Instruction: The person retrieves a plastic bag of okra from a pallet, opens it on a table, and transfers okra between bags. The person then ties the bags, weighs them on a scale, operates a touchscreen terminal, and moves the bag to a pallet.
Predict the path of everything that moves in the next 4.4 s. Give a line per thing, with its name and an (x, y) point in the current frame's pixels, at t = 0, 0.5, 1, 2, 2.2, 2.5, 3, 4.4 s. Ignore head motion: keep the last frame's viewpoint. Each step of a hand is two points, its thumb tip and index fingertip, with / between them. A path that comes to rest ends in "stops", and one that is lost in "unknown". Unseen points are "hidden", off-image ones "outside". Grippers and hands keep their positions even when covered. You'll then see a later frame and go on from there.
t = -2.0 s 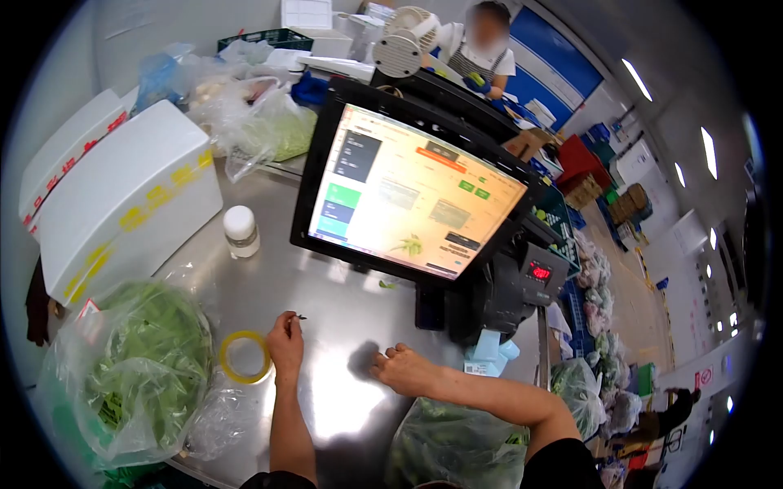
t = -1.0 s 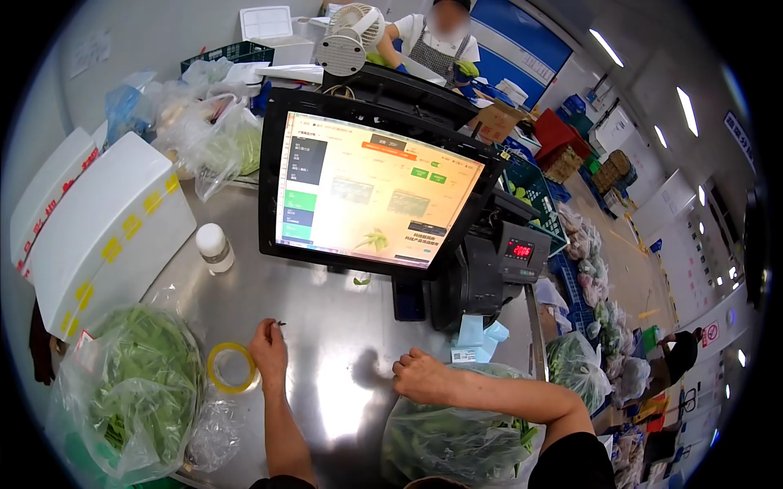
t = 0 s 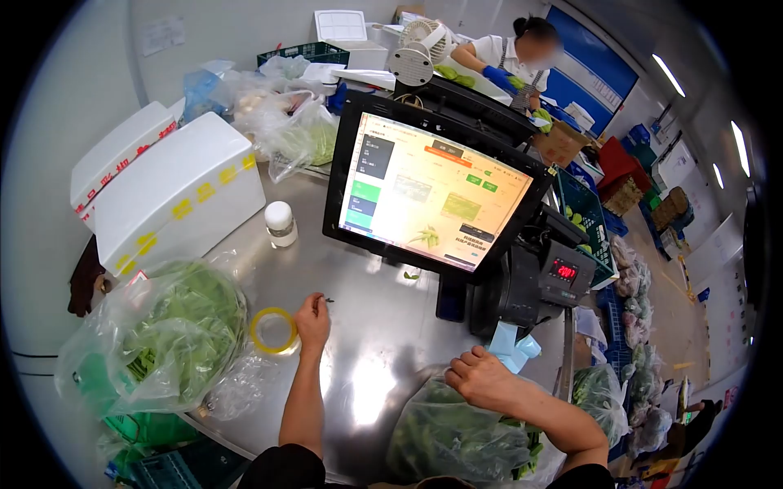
light blue label backing strip: (511, 347) (511, 347) (511, 347) (516, 355) (518, 354) (513, 355) (513, 354) (529, 360)
left hand: (322, 298)/(320, 295) (323, 299)/(321, 296) (426, 318)/(423, 316) (510, 340)/(485, 329) (514, 336)/(497, 332) (502, 324)/(488, 327) (502, 330)/(491, 330) (496, 334)/(495, 327)
right hand: (460, 384)/(458, 378) (556, 394)/(569, 403) (569, 437)/(574, 438) (560, 447)/(563, 443) (569, 426)/(572, 421) (566, 408)/(566, 403) (556, 372)/(558, 363) (510, 337)/(509, 331)

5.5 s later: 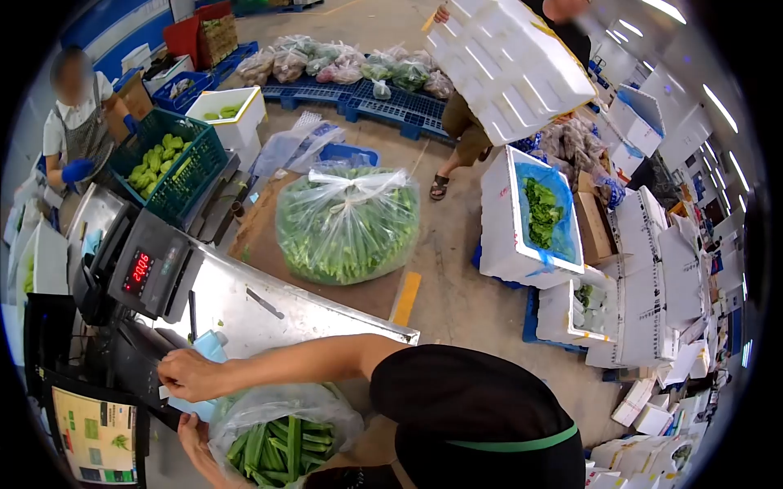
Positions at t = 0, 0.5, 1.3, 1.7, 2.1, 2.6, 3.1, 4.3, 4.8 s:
tied clear plastic bag of okra: (347, 224) (347, 224) (347, 224) (347, 224) (347, 224) (347, 224) (359, 215) (385, 118) (359, 68)
white printed label sticker: (164, 391) (276, 321) (419, 230) (401, 235) (397, 234) (397, 234) hidden hidden hidden
left hand: (193, 414)/(191, 412) (192, 410)/(194, 413) (191, 412)/(188, 406) (191, 415)/(189, 410) (182, 428)/(177, 424) (317, 341)/(310, 328) (351, 182)/(333, 204) (403, 102)/(404, 108) (373, 54)/(370, 57)
right hand: (172, 384)/(174, 383) (282, 328)/(282, 321) (423, 239)/(424, 238) (387, 259)/(405, 243) (363, 273)/(381, 246) (385, 266)/(387, 236) (405, 253)/(396, 225) (488, 131)/(488, 134) (392, 45)/(388, 45)

